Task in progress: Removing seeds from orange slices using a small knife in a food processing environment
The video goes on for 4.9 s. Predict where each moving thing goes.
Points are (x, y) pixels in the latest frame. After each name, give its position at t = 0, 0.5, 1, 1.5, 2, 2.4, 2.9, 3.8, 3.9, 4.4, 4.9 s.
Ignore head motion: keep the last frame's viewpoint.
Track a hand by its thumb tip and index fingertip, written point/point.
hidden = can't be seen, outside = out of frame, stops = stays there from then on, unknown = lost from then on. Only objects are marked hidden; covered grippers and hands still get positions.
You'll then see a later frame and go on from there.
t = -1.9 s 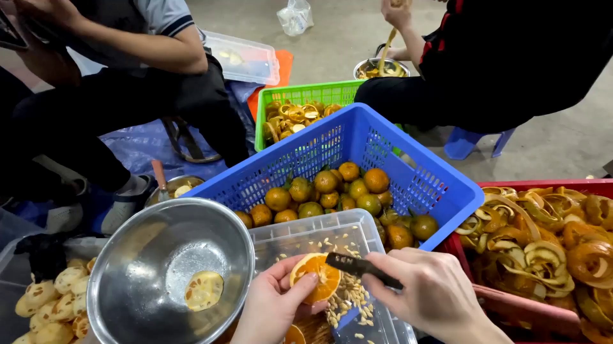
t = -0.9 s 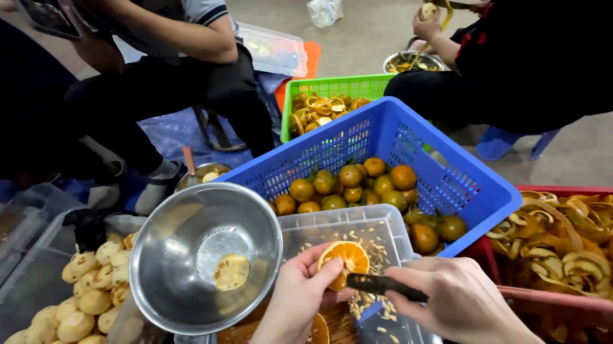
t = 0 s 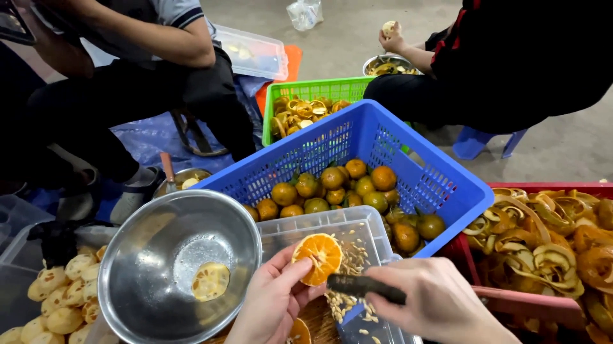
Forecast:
knife with dark blade and reddish handle: (383, 290) (382, 299) (379, 304) (381, 260) (384, 258) (390, 261) (382, 267) (393, 261) (386, 274) (382, 277) (385, 263)
peeled orange half: (317, 259) (303, 265) (314, 263) (317, 261) (323, 263) (327, 267) (326, 268) (315, 259) (312, 256) (313, 254) (330, 266)
left hand: (309, 259)/(315, 247) (301, 263)/(303, 252) (318, 265)/(313, 246) (324, 261)/(317, 243) (334, 277)/(320, 250) (326, 264)/(334, 258) (322, 264)/(329, 259) (306, 255)/(308, 246) (299, 252)/(301, 245) (294, 253)/(300, 246) (325, 271)/(321, 245)
right hand: (376, 294)/(371, 292) (384, 311)/(391, 305) (391, 310)/(389, 299) (381, 274)/(376, 256) (374, 268)/(372, 237) (376, 265)/(373, 242) (371, 270)/(366, 252) (381, 267)/(379, 241) (383, 285)/(376, 269) (375, 286)/(371, 265) (371, 269)/(363, 253)

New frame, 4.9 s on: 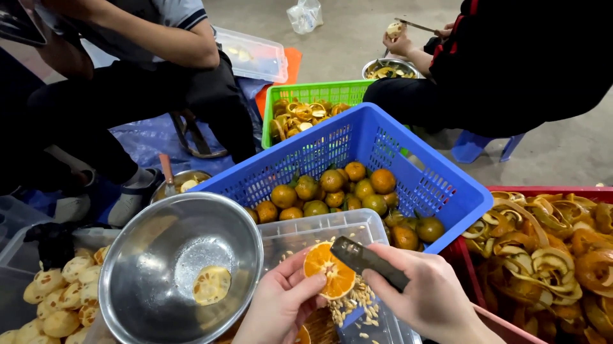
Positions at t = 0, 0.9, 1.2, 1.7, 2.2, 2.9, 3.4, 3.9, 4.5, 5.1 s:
knife with dark blade and reddish handle: (385, 269) (388, 276) (388, 271) (389, 270) (380, 275) (383, 296) (393, 276) (397, 270) (386, 277) (383, 286)
peeled orange half: (329, 270) (335, 265) (334, 264) (329, 267) (328, 278) (321, 269) (336, 259) (318, 262) (314, 258) (316, 263)
left hand: (325, 276)/(321, 250) (329, 296)/(337, 279) (318, 273)/(305, 250) (317, 270)/(311, 249) (319, 271)/(320, 255) (313, 268)/(308, 246) (330, 285)/(325, 267) (320, 280)/(309, 245) (320, 272)/(304, 242) (326, 277)/(315, 248)
right hand: (371, 274)/(363, 258) (359, 281)/(351, 268) (367, 276)/(360, 260) (368, 275)/(360, 268) (369, 276)/(366, 261) (376, 306)/(368, 306) (368, 281)/(362, 269) (379, 277)/(374, 262) (377, 277)/(369, 261) (368, 295)/(357, 292)

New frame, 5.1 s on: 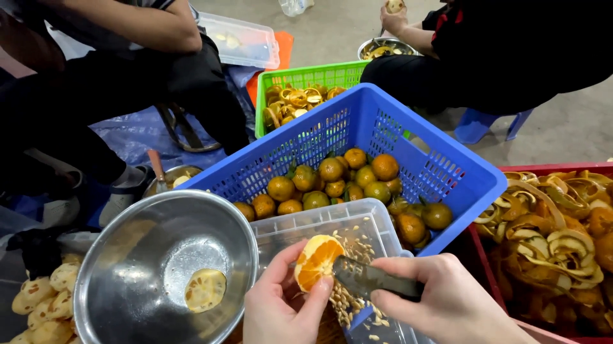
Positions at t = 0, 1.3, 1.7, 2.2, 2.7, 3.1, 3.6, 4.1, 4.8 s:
knife with dark blade and reddish handle: (395, 284) (388, 271) (380, 277) (395, 289) (386, 290) (408, 257) (402, 279) (403, 274) (392, 287)
peeled orange half: (318, 262) (330, 273) (336, 277) (340, 290) (343, 310) (327, 287) (322, 280) (323, 278) (322, 283)
left hand: (330, 278)/(316, 245) (329, 280)/(327, 258) (329, 276)/(337, 263) (332, 286)/(342, 273) (339, 289)/(348, 290) (311, 268)/(326, 266) (302, 260)/(320, 257) (303, 259)/(324, 261) (316, 270)/(320, 258)
right hand: (378, 296)/(365, 292) (384, 273)/(379, 259) (382, 278)/(374, 269) (381, 298)/(376, 297) (371, 303)/(351, 289) (391, 265)/(383, 244) (381, 285)/(369, 280) (382, 281)/(373, 265) (377, 294)/(366, 292)

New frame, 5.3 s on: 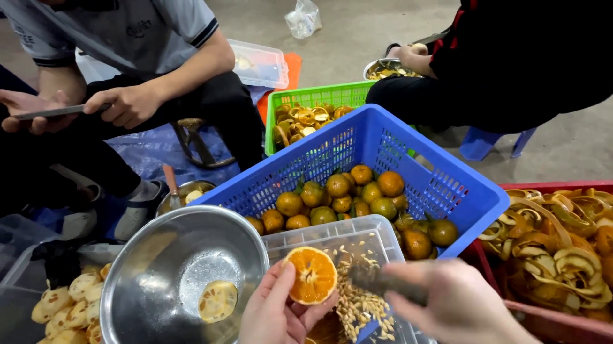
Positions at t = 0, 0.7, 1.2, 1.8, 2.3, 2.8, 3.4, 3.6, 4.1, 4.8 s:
knife with dark blade and reddish handle: (400, 286) (391, 290) (391, 300) (402, 276) (388, 323) (387, 335) (404, 281) (409, 279) (400, 280) (386, 296)
peeled orange half: (310, 275) (314, 275) (320, 279) (305, 275) (189, 296) (185, 303) (185, 303) (185, 303) (198, 293) (193, 300)
left hand: (294, 271)/(301, 266) (326, 288)/(305, 262) (329, 290)/(317, 268) (307, 283)/(300, 263) (191, 292)/(182, 271) outside/(303, 322) (313, 342)/(316, 322) (243, 300)/(263, 287) (182, 303)/(185, 312) (320, 300)/(348, 301)
right hand: (380, 306)/(371, 298) (379, 295)/(376, 273) (380, 308)/(371, 313) (381, 287)/(378, 266) (394, 337)/(396, 318) outside (392, 297)/(390, 271) (392, 291)/(393, 264) (382, 290)/(385, 264) (399, 297)/(401, 309)

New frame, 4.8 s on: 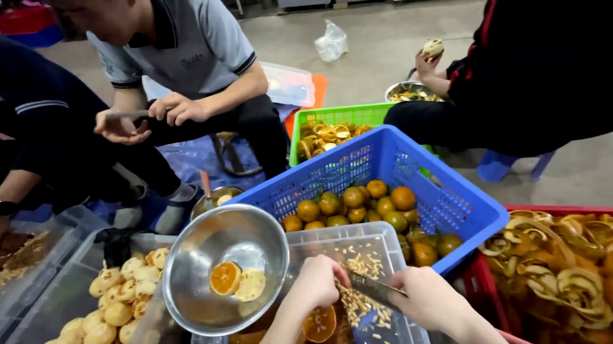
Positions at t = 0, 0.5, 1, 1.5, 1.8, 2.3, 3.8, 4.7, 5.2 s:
knife with dark blade and reddish handle: (385, 291) (381, 282) (351, 318) (345, 286) (343, 321) (366, 284) (390, 282) (401, 277) (387, 287)
peeled orange half: (319, 323) (323, 319) (305, 296) (269, 275) (282, 276) (321, 272) (324, 269) (322, 261) (326, 263)
left hand: (327, 290)/(351, 293) (334, 338)/(323, 289) (311, 290)/(310, 280) (283, 267)/(283, 259) (292, 270)/(292, 262) (327, 270)/(324, 261) (328, 267)/(328, 251) (335, 278)/(320, 248) (331, 266)/(328, 250)
right hand: (396, 293)/(397, 304) (384, 279)/(384, 287) (365, 325)/(348, 306) (354, 301)/(349, 287) (349, 325)/(340, 316) (378, 301)/(371, 279) (390, 284)/(381, 274) (397, 279)/(393, 274) (388, 288)/(390, 295)

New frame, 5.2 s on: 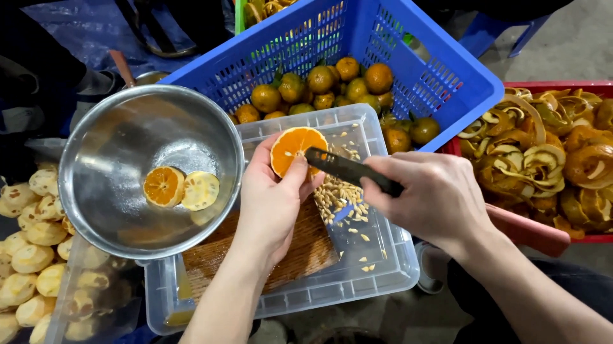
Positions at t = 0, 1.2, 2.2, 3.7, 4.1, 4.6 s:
knife with dark blade and reddish handle: (374, 178) (382, 172) (386, 173) (388, 174) (399, 170) (387, 177)
right hand: (374, 179)/(377, 186) (379, 175)/(376, 170) (386, 171)/(379, 161) (390, 173)/(382, 169) (394, 170)/(392, 160) (386, 178)/(382, 174)

